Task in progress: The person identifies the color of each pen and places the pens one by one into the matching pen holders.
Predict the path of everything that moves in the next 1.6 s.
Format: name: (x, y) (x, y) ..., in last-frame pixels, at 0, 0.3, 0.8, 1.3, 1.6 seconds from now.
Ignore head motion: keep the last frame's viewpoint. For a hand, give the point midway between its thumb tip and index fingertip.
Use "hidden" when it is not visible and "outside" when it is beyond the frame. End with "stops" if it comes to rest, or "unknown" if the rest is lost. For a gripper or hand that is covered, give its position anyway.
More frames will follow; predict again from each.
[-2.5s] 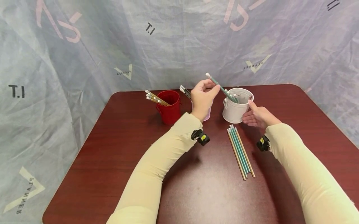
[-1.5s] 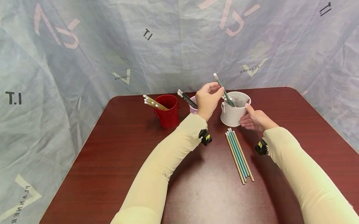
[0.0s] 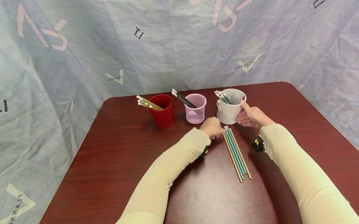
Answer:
yellow pencil: (232, 157) (232, 157) (231, 160) (209, 148) (196, 122)
left hand: (223, 133) (224, 144) (226, 146) (215, 140) (196, 115)

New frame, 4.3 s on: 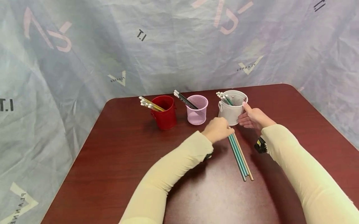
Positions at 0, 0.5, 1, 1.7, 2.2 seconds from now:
teal pencil: (236, 156) (236, 156) (226, 158) (213, 148) (214, 83)
teal pencil: (237, 152) (237, 152) (228, 155) (216, 154) (216, 154)
left hand: (230, 133) (234, 145) (228, 146) (217, 142) (216, 83)

